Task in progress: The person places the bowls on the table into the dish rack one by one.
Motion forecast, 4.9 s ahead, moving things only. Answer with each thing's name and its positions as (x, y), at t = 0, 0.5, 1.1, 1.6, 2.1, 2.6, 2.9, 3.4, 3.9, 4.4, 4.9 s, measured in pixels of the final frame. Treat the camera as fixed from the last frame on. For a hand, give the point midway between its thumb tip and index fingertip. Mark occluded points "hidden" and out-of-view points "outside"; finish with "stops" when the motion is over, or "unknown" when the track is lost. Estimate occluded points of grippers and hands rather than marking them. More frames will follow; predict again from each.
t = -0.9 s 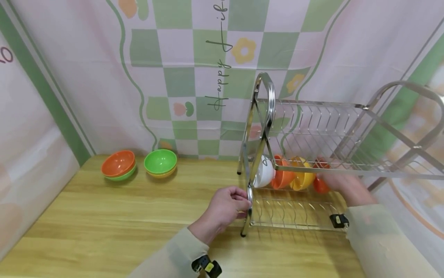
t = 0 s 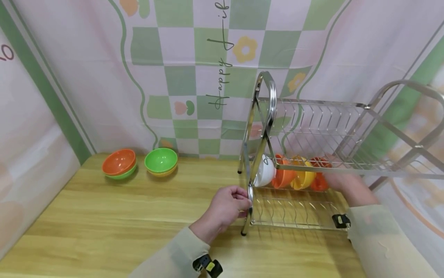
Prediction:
left hand: (260, 200) (260, 201) (260, 201) (260, 202) (247, 200) (225, 199) (199, 189) (158, 158) (157, 157) (158, 164) (158, 161)

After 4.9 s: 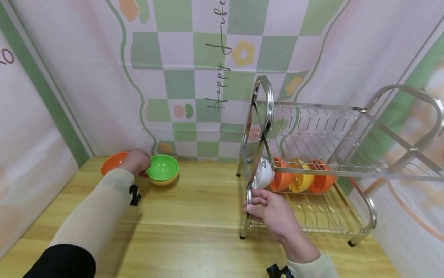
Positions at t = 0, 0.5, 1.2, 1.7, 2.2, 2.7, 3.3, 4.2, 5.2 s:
green plastic bowl: (162, 168) (160, 166) (158, 154) (164, 157) (178, 181) (189, 208) (201, 213) (213, 220) (246, 220)
left hand: (157, 164) (158, 164) (156, 156) (160, 152) (174, 172) (184, 196) (193, 201) (204, 208) (193, 206)
right hand: (256, 199) (257, 199) (256, 199) (257, 196) (258, 195) (258, 195) (262, 194) (239, 208) (275, 203)

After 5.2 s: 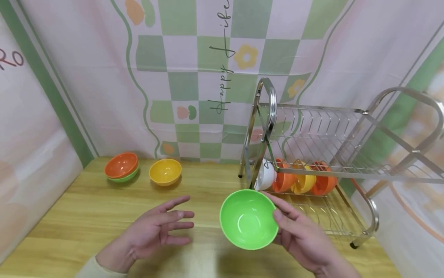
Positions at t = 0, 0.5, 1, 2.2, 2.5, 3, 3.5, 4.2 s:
green plastic bowl: (249, 219) (283, 202) (282, 200) (268, 205) (268, 204) (275, 198) stops
left hand: (196, 206) (169, 197) (160, 198) unknown
right hand: (277, 203) (310, 189) (292, 191) (277, 193) (278, 191) (285, 184) (261, 191) (259, 190)

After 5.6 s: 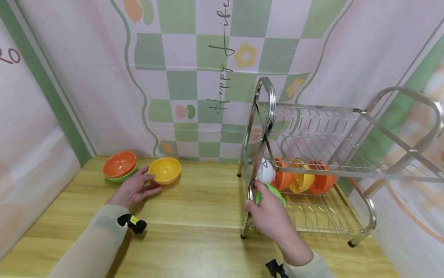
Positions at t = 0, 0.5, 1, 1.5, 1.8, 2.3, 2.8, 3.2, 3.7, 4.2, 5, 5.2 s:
yellow plastic bowl: (164, 171) (164, 171) (168, 178) (176, 187) (183, 196) (193, 208) (197, 214) (204, 220) (205, 220) (207, 222) (249, 210) (281, 208)
left hand: (160, 171) (161, 173) (165, 176) (172, 183) (178, 191) (187, 201) (192, 206) (198, 212) (199, 212) (201, 213) (170, 193) (159, 192)
right hand: (258, 189) (258, 188) (258, 189) (258, 189) (258, 189) (259, 189) (250, 211) (234, 209) (234, 206) (234, 208) (281, 197) (314, 197)

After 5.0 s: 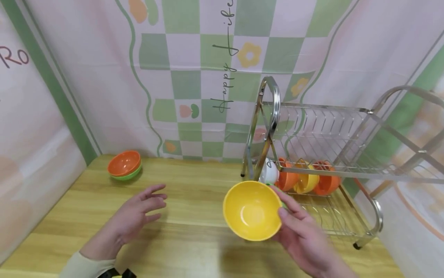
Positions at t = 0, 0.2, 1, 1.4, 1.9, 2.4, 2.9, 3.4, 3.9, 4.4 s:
yellow plastic bowl: (253, 211) (285, 208) (312, 203) (305, 204) (302, 205) stops
left hand: (174, 193) (163, 191) (218, 198) (246, 199) (262, 198) (262, 196) (262, 197) (262, 196) (262, 197) (227, 191)
right hand: (285, 198) (318, 198) (329, 192) (319, 193) (314, 194) (304, 196) (307, 192) (318, 188) (292, 184) (268, 187)

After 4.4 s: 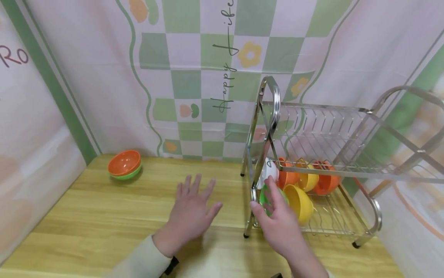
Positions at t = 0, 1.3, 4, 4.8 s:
left hand: (228, 190) (111, 162) unknown

